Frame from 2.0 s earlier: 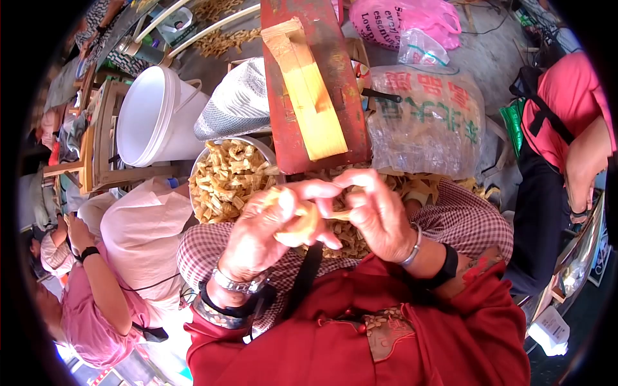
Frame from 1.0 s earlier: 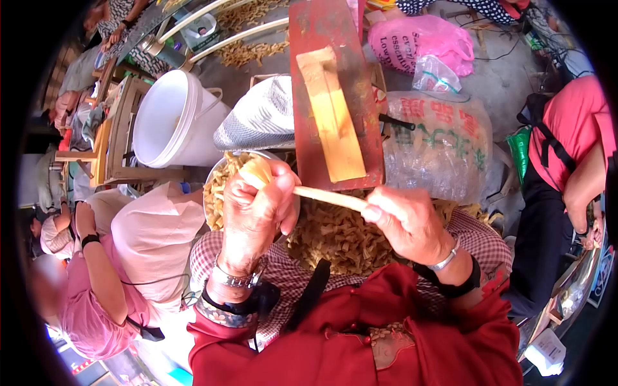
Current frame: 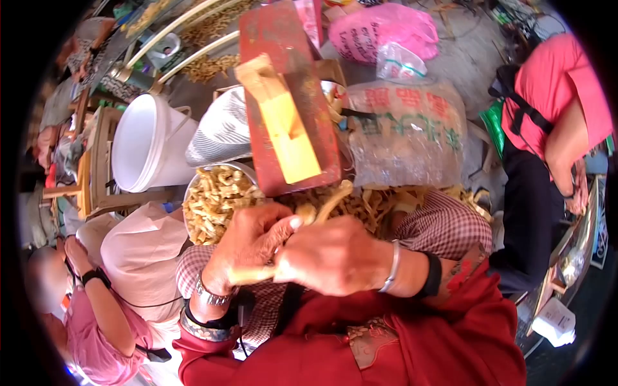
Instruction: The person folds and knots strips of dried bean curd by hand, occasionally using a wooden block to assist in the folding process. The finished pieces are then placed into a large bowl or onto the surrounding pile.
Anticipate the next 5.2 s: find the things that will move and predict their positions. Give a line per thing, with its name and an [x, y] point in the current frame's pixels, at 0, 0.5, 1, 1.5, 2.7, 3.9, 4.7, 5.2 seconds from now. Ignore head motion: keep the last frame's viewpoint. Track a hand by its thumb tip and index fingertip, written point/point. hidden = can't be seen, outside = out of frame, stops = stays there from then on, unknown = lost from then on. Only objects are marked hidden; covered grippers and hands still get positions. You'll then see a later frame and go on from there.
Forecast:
dried bean curd strip: [305, 220] [317, 217] [311, 212] [296, 216] [306, 214] [282, 205] [300, 118] [321, 223]
left hand: [300, 223]/[294, 223] [327, 222]/[328, 226] [296, 221]/[303, 213] [297, 217]/[294, 205] [286, 196]/[314, 191] [249, 185]/[254, 187] [258, 123]/[263, 136] [324, 199]/[333, 225]
right hand: [284, 270]/[294, 267] [286, 302]/[298, 290] [321, 204]/[322, 208] [305, 216]/[319, 218] [323, 195]/[321, 185] [323, 219]/[332, 216] [333, 126]/[340, 129] [282, 288]/[294, 282]

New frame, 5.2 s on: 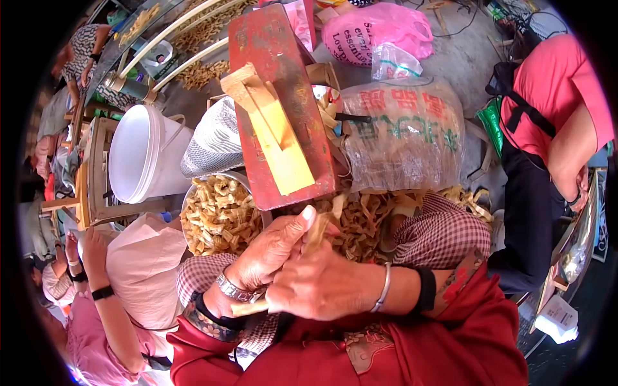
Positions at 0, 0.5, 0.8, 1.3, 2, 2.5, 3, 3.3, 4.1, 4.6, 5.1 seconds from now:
dried bean curd strip: [314, 236] [309, 211] [299, 219] [294, 236] [289, 246] [289, 204] [280, 207] [284, 211] [295, 232] [281, 136] [293, 130]
left hand: [316, 213]/[327, 237] [309, 228]/[315, 224] [292, 227]/[290, 216] [287, 247]/[294, 200] [269, 217]/[320, 221] [246, 201]/[281, 192] [232, 203]/[238, 195] [211, 215]/[215, 202] [254, 239]/[259, 236] [236, 137]/[237, 140] [236, 132]/[240, 135]
right hand: [277, 303]/[289, 297] [311, 217]/[314, 209] [306, 216]/[301, 229] [305, 228]/[306, 222] [323, 222]/[316, 194] [327, 207]/[339, 196] [325, 219]/[337, 206] [336, 216]/[352, 206] [339, 220]/[343, 210] [332, 122]/[331, 109] [332, 128]/[335, 125]

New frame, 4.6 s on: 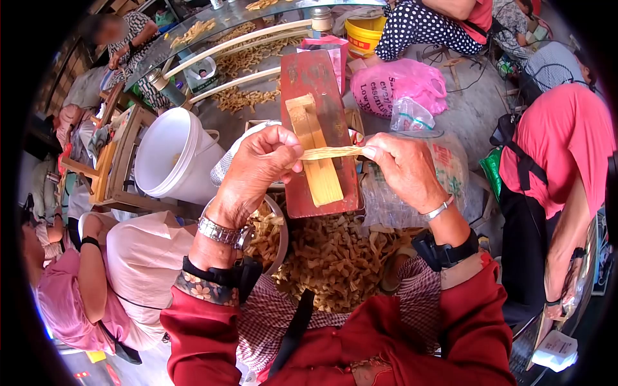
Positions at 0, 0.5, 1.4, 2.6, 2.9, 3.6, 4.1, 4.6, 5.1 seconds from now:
dried bean curd strip: [330, 152] [332, 155] [316, 227] [318, 253] [306, 242] [317, 242] [323, 239] [322, 246] [330, 239]
left hand: [298, 145]/[298, 147] [287, 148]/[289, 150] [317, 231]/[333, 226] [344, 260]/[351, 253] [335, 238]/[348, 236] [334, 238]/[342, 221] [339, 240]/[344, 218] [330, 244]/[339, 226] [342, 240]/[339, 211]
right hand: [368, 149]/[367, 141] [364, 159]/[365, 157] [334, 238]/[335, 238] [341, 252]/[342, 230] [341, 242]/[351, 235] [350, 236]/[349, 221] [347, 233]/[346, 226] [344, 241]/[338, 234] [346, 243]/[338, 239]

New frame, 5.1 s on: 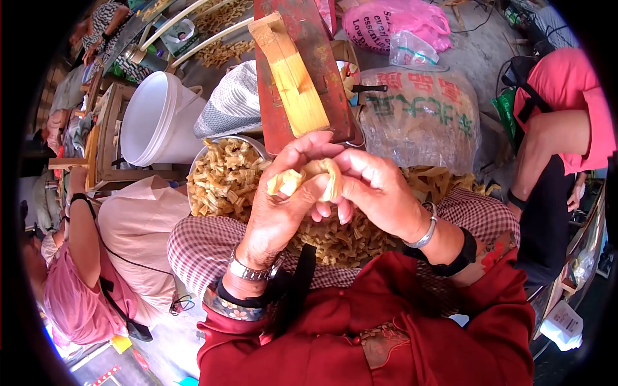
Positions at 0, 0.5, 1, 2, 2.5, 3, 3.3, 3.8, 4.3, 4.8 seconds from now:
dried bean curd strip: [314, 175] [328, 157] [308, 155] [374, 163] [382, 163] [358, 162] [352, 159] [343, 168] [359, 172] [340, 153]
left hand: [327, 174]/[323, 138] [346, 179]/[346, 161] [318, 161]/[337, 170] [367, 200]/[347, 234] [378, 214]/[371, 250] [334, 155]/[369, 181] [338, 160]/[360, 190] [332, 159]/[351, 199] [347, 174]/[374, 199] [314, 154]/[320, 195]
right hand: [335, 178]/[325, 174] [344, 161]/[343, 159] [326, 197]/[330, 188] [390, 112]/[375, 126] [395, 101]/[378, 115] [369, 125]/[358, 131] [342, 162]/[345, 168] [333, 161]/[347, 187] [363, 126]/[365, 162] [345, 124]/[350, 128]

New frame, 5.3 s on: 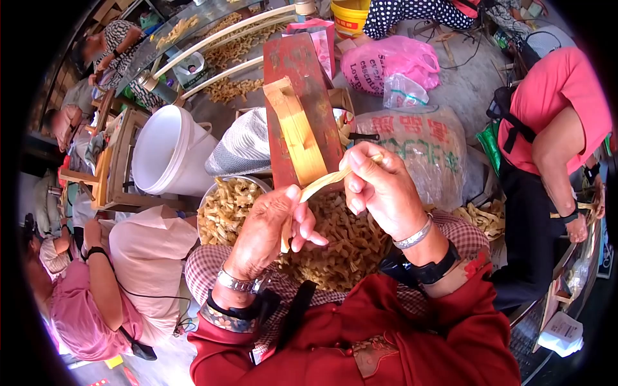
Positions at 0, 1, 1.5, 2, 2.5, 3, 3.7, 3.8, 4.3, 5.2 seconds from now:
dried bean curd strip: [319, 184] [299, 132] [268, 157] [270, 156] [306, 204] [323, 225] hidden hidden hidden hidden
left hand: [291, 186]/[301, 216] [275, 132]/[276, 134] [249, 132]/[275, 143] [264, 146]/[281, 147] [302, 206]/[310, 208] [318, 227]/[320, 224] [312, 229]/[312, 221] [313, 232]/[312, 222] [317, 233]/[315, 219] [322, 244]/[318, 239]
right hand: [358, 152]/[349, 167] [332, 125]/[331, 123] [359, 103]/[354, 102] [361, 111]/[355, 116] [380, 236]/[380, 235] [360, 256]/[360, 251] [361, 267]/[352, 260] [360, 277]/[343, 263] [346, 261]/[337, 252] [324, 289]/[324, 283]

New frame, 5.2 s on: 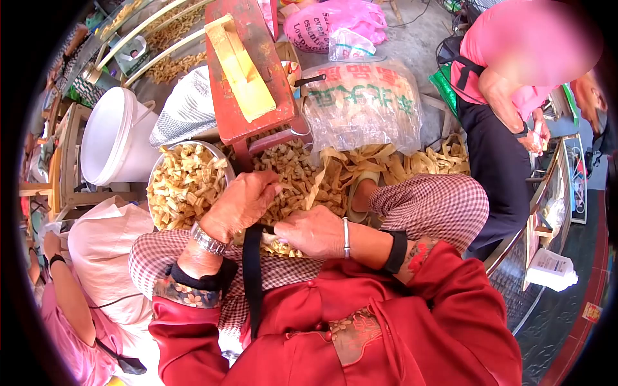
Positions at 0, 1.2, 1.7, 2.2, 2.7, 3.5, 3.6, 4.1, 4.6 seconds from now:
dried bean curd strip: [311, 198] [331, 209] [328, 224] [287, 208] [277, 194] [251, 124] [245, 128] [259, 149] [250, 148]
left hand: [278, 187]/[273, 184] [322, 185]/[332, 200] [286, 204]/[286, 227] [279, 229]/[275, 226] [269, 191]/[265, 180] [257, 111]/[248, 84] [238, 103]/[250, 92] [224, 105]/[282, 118] [203, 111]/[256, 111]
right hand: [289, 242]/[288, 235] [274, 286]/[275, 268] [341, 232]/[326, 210] [292, 203]/[278, 198] [276, 175]/[282, 188] [255, 99]/[252, 121] [251, 101]/[249, 113] [292, 97]/[277, 123] [316, 90]/[314, 120]

